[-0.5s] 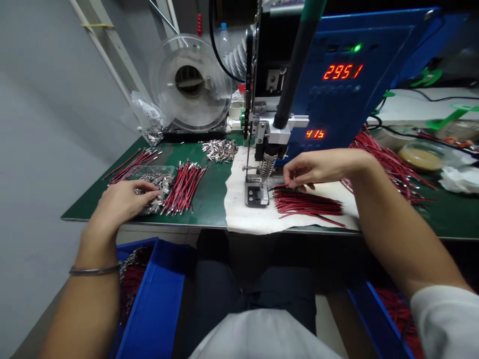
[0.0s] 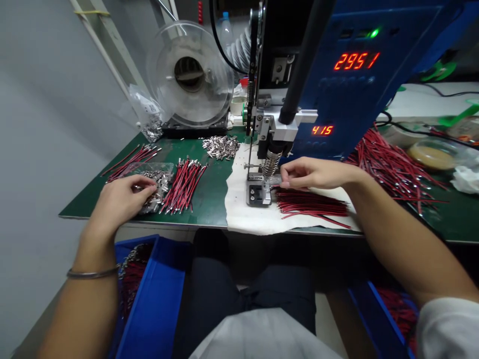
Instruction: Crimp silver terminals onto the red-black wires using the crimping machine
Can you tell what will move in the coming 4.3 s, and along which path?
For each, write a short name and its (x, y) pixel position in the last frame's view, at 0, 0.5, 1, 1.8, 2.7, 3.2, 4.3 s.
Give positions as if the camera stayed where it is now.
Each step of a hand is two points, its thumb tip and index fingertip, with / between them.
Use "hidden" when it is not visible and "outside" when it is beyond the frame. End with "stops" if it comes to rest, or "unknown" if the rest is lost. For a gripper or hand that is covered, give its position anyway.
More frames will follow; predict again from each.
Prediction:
silver terminal: hidden (161, 169) (234, 189) (230, 184) (262, 182) stops
left hand: (155, 189)/(155, 188) (163, 172)/(159, 165) (235, 192)/(232, 190) (231, 186)/(231, 187) (260, 183)/(259, 182) stops
right hand: (282, 187)/(292, 188) (277, 186)/(287, 189) (280, 186)/(286, 189) (279, 186)/(289, 188) (277, 187)/(279, 189) stops

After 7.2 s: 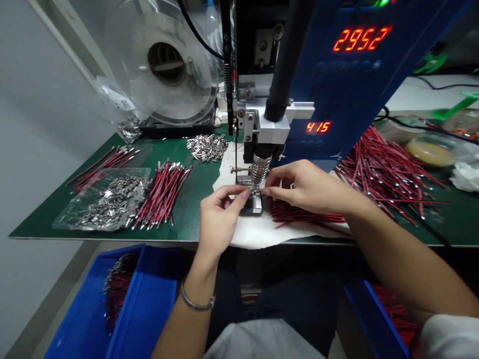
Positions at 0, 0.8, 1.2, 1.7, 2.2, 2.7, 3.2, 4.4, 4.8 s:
left hand: (249, 192)/(247, 191) (249, 194)/(248, 193) (250, 194)/(249, 193) (250, 194)/(247, 193) (241, 188)/(239, 192) (240, 188)/(240, 192) (241, 188)/(240, 192) (232, 185)/(235, 202) (235, 185)/(237, 200)

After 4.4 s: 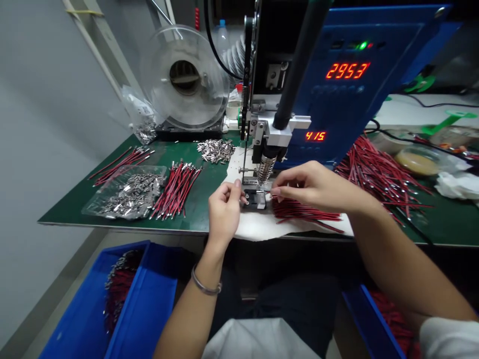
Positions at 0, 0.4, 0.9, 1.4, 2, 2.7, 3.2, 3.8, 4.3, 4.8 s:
single red-black wire: (285, 190) (283, 189) (282, 190) (282, 190) (283, 185) (284, 187) (275, 203) (200, 208) hidden hidden
silver terminal: (262, 191) (260, 191) (260, 192) (260, 191) (261, 189) (263, 190) (251, 197) (197, 166) hidden hidden
left hand: (241, 182)/(243, 198) (244, 182)/(244, 196) (245, 183)/(245, 196) (246, 183)/(245, 196) (246, 183)/(245, 196) (245, 183)/(245, 196) (264, 212)/(269, 207) (203, 199)/(201, 199) (166, 175)/(157, 178) (142, 195)/(135, 195)
right hand: (274, 193)/(274, 199) (270, 190)/(271, 197) (270, 191)/(270, 196) (270, 191)/(270, 196) (270, 187)/(269, 193) (271, 189)/(271, 195) (267, 207)/(259, 206) (251, 212)/(250, 207) (298, 195)/(295, 197) (291, 220)/(285, 222)

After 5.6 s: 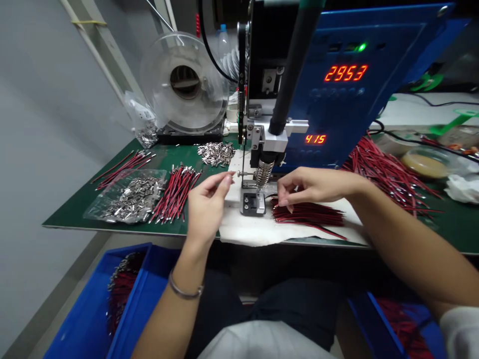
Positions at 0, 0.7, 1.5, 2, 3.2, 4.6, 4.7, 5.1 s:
single red-black wire: (287, 197) (281, 193) stops
silver terminal: (234, 174) (255, 189) (258, 190) (256, 192) (256, 192) stops
left hand: (232, 179)/(234, 173) (253, 192)/(252, 188) (255, 193)/(254, 190) (255, 193)/(254, 191) (254, 193)/(255, 190) (255, 194)/(254, 193) stops
right hand: (282, 204)/(287, 207) (267, 196)/(274, 197) (263, 194)/(270, 198) (265, 194)/(270, 198) (267, 195)/(269, 200) (267, 197)/(268, 199) (267, 197)/(268, 200) (271, 197)/(264, 200)

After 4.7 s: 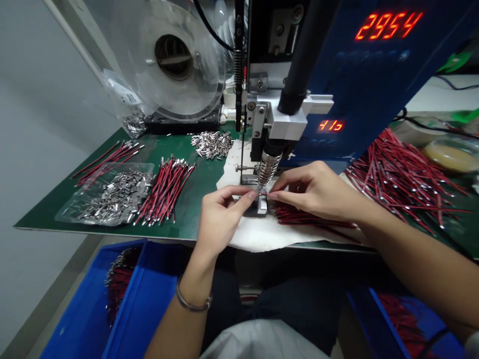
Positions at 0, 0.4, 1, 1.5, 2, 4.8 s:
left hand: (255, 193)/(254, 193) (255, 194)/(254, 193) (256, 193)/(254, 193) (256, 194)/(253, 191) (234, 204)/(232, 195) unknown

